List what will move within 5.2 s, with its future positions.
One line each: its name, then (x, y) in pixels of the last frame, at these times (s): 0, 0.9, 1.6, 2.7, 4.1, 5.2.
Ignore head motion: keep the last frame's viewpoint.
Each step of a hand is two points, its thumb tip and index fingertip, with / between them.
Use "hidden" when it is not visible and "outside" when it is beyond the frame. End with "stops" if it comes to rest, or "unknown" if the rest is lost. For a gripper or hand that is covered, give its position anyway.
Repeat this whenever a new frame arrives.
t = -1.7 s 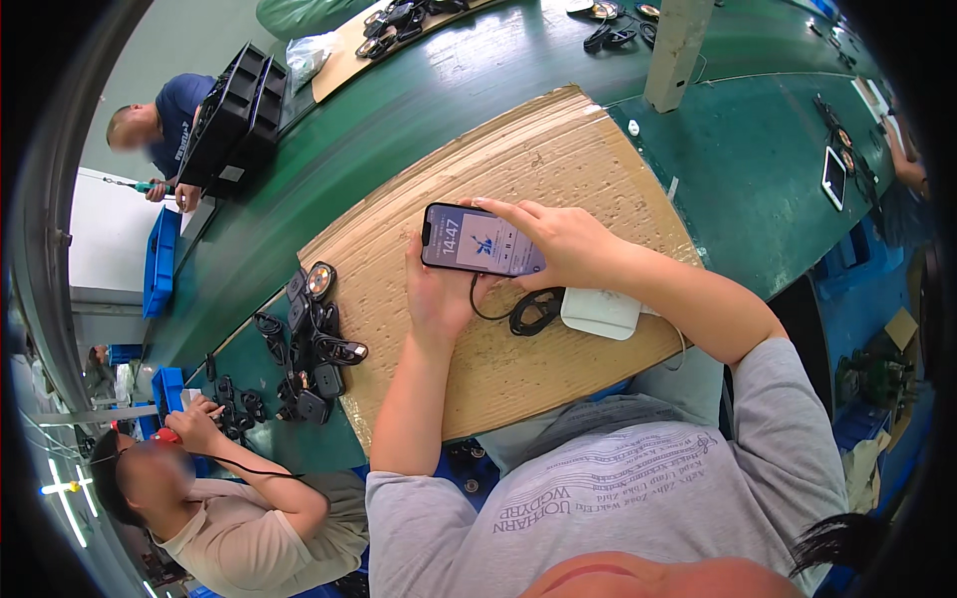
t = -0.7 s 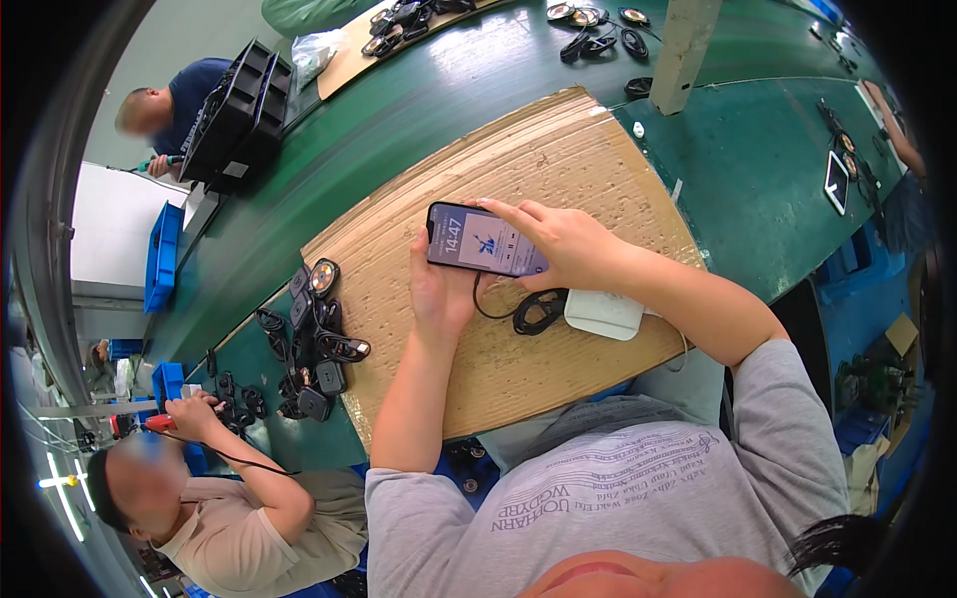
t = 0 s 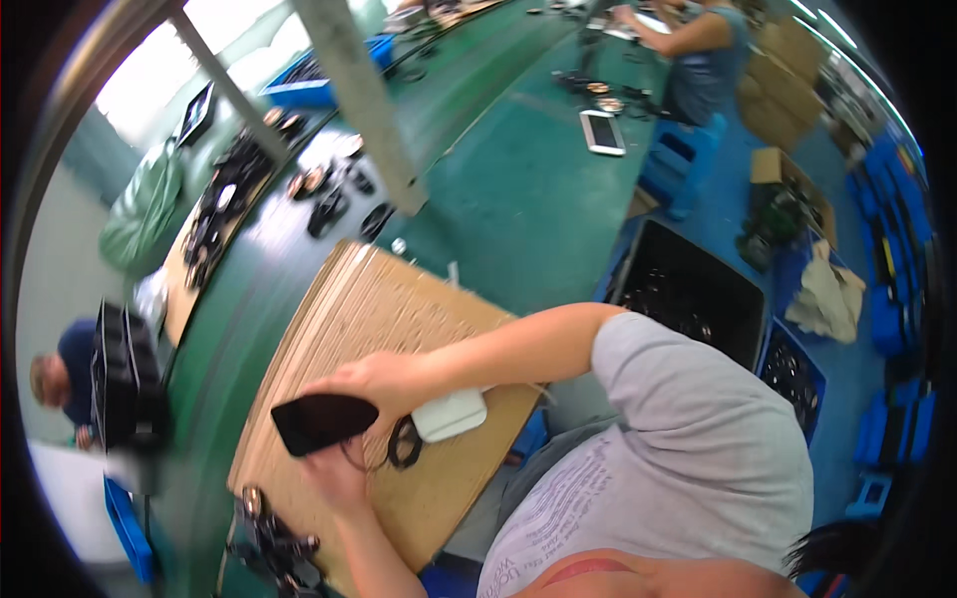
black smartphone: (325, 422) (341, 417) (352, 404) (346, 403) (335, 407) (334, 415)
bunch of three wireless chargers with cables: (329, 190) (329, 190) (295, 218) (280, 228) (441, 263) (441, 263)
left hand: (294, 447)/(309, 411) (313, 424)/(329, 399) (318, 417)/(338, 392) (315, 419)/(336, 396) (314, 419)/(327, 395) (335, 431)/(339, 400)
right hand: (370, 431)/(308, 391) (372, 411)/(315, 380) (282, 249)/(281, 241) (270, 216)/(282, 202) (374, 421)/(315, 376) (368, 431)/(314, 380)

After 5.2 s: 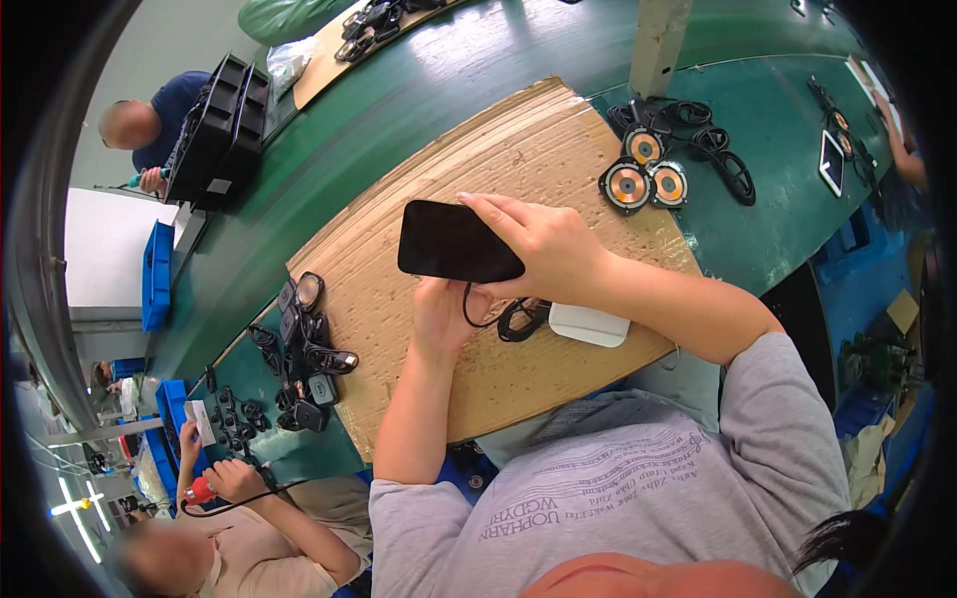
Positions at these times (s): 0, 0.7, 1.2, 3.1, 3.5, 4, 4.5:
black smartphone: (461, 242) (461, 244) (462, 242) (462, 228) (463, 231) (465, 240) (469, 260)
right hand: (488, 277)/(467, 195) (487, 279)/(467, 199) (488, 277)/(469, 196) (490, 273)/(474, 190) (495, 279)/(476, 197) (495, 277)/(466, 197) (503, 280)/(454, 220)

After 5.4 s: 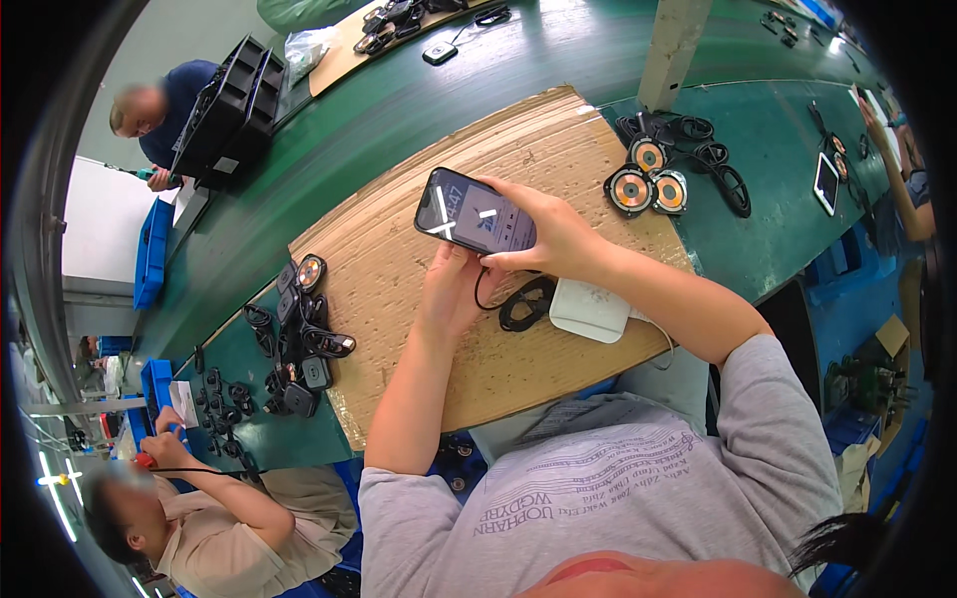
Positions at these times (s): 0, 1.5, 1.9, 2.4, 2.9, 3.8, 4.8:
left hand: (464, 232)/(478, 213) (475, 263)/(489, 224) (472, 262)/(486, 224) (469, 245)/(483, 224) (459, 246)/(473, 219) (451, 235)/(471, 218) (397, 233)/(467, 204)

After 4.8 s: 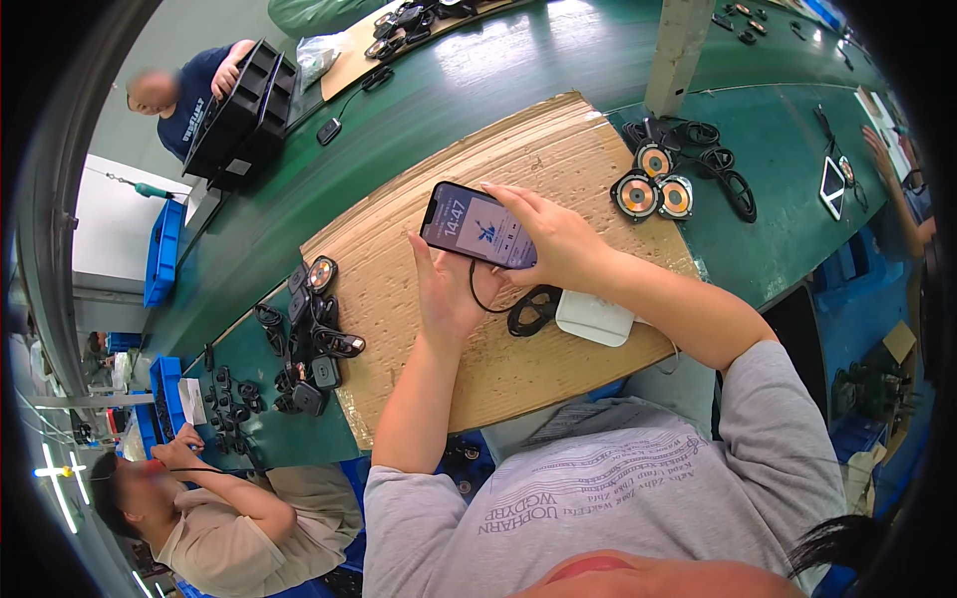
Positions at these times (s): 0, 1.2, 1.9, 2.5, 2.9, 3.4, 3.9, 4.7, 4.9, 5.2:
black smartphone: (478, 226) (549, 188) (549, 188) (549, 188) (549, 188) (549, 188) (552, 181) (770, 171) stops
wireless charger with copper coil and cable: hidden (490, 236) (504, 236) (467, 229) (443, 238) (408, 244) (407, 244) (407, 238) stops
black square wireless charger with cable: (329, 132) (329, 132) (340, 127) (642, 136) (606, 170) stops
left hand: (407, 236)/(476, 209) (446, 214)/(488, 205) (466, 211)/(508, 211) (423, 207)/(457, 192) (409, 220)/(435, 206) (376, 232)/(393, 215) (382, 227)/(400, 211) stops
right hand: (510, 271)/(490, 187) (393, 133)/(369, 120) (342, 124)/(340, 121) (699, 142)/(675, 127) (611, 287)/(606, 243) (553, 298)/(545, 252) (556, 219)/(562, 182) (811, 167)/(832, 172) (809, 177)/(829, 181) (810, 186)/(831, 184)

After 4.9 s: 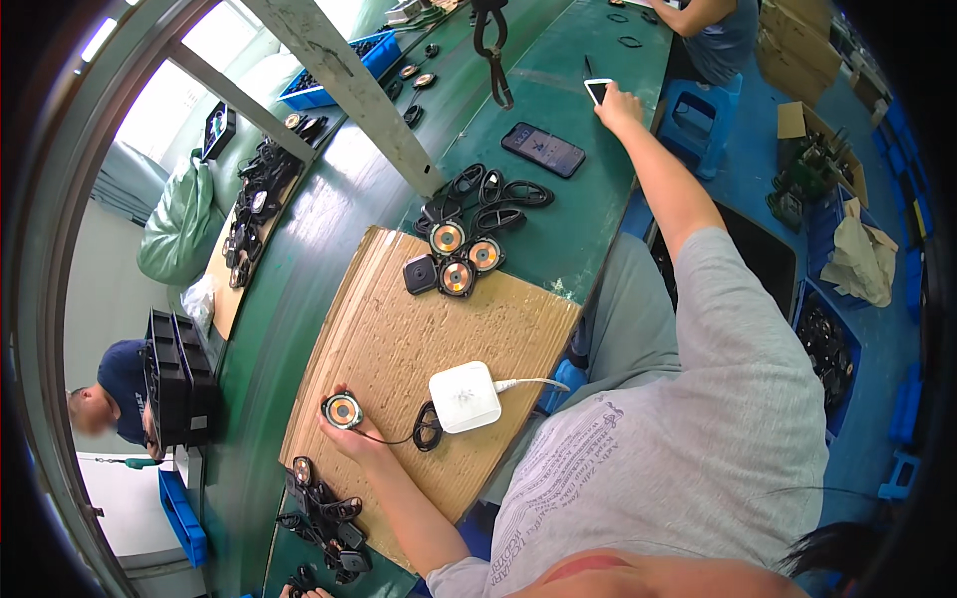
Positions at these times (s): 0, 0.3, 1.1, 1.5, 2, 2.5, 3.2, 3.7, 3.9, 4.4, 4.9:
white smartphone: (601, 94) (613, 98) (352, 393) (354, 389) (355, 393) (353, 393) (358, 386) (355, 366) (354, 365) (355, 371) (362, 376)
left hand: (317, 414)/(322, 394) (318, 411)/(325, 393) (331, 397)/(337, 365) (328, 406)/(351, 362) unknown
right hand: (593, 108)/(611, 92) (601, 112)/(617, 91) (388, 403)/(338, 364) (394, 400)/(343, 352) (397, 405)/(345, 358) (397, 403)/(343, 358) (387, 395)/(350, 343) (371, 377)/(359, 360) (369, 372)/(361, 362) (371, 376)/(365, 370) (382, 386)/(365, 372)

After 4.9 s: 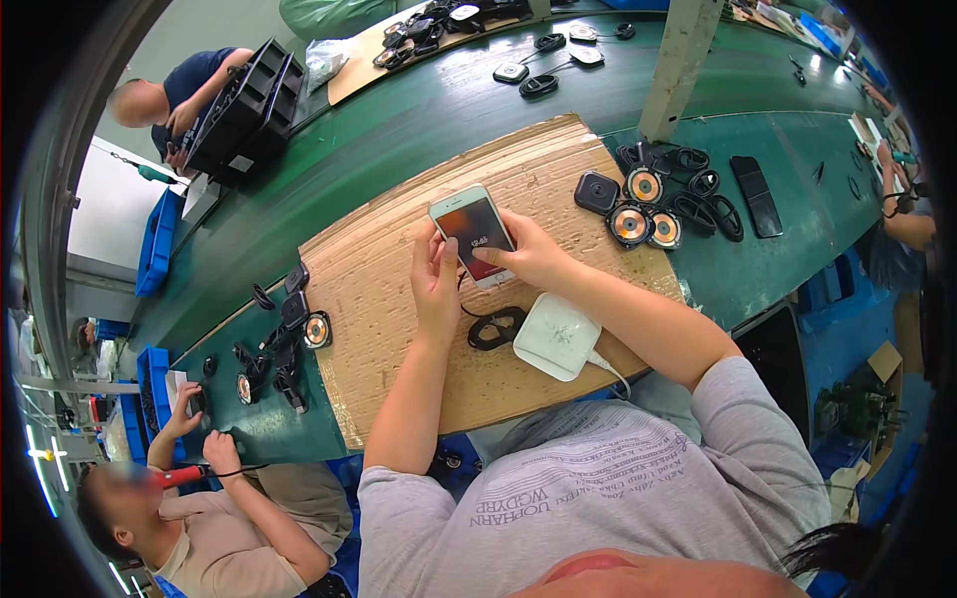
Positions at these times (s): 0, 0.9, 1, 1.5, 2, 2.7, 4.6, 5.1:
white smartphone: (477, 235) (482, 236) (480, 240) (448, 239) (453, 241) (452, 234) (462, 234) (454, 227)
bunch of black wireless chargers with cables: (544, 66) (544, 66) (544, 66) (544, 66) (544, 66) (544, 66) (496, 71) (563, 90)
left hand: (451, 241)/(446, 217) (453, 240)/(450, 216) (459, 244)/(457, 220) (437, 239)/(430, 220) (464, 247)/(462, 232) (485, 259)/(479, 242) (468, 239)/(463, 236) (464, 233)/(459, 229)
right hand: (477, 257)/(469, 231) (480, 237)/(472, 214) (478, 243)/(470, 217) (477, 284)/(469, 207) (484, 284)/(473, 201) (483, 281)/(472, 201) (483, 67)/(485, 63) (570, 71)/(570, 66)

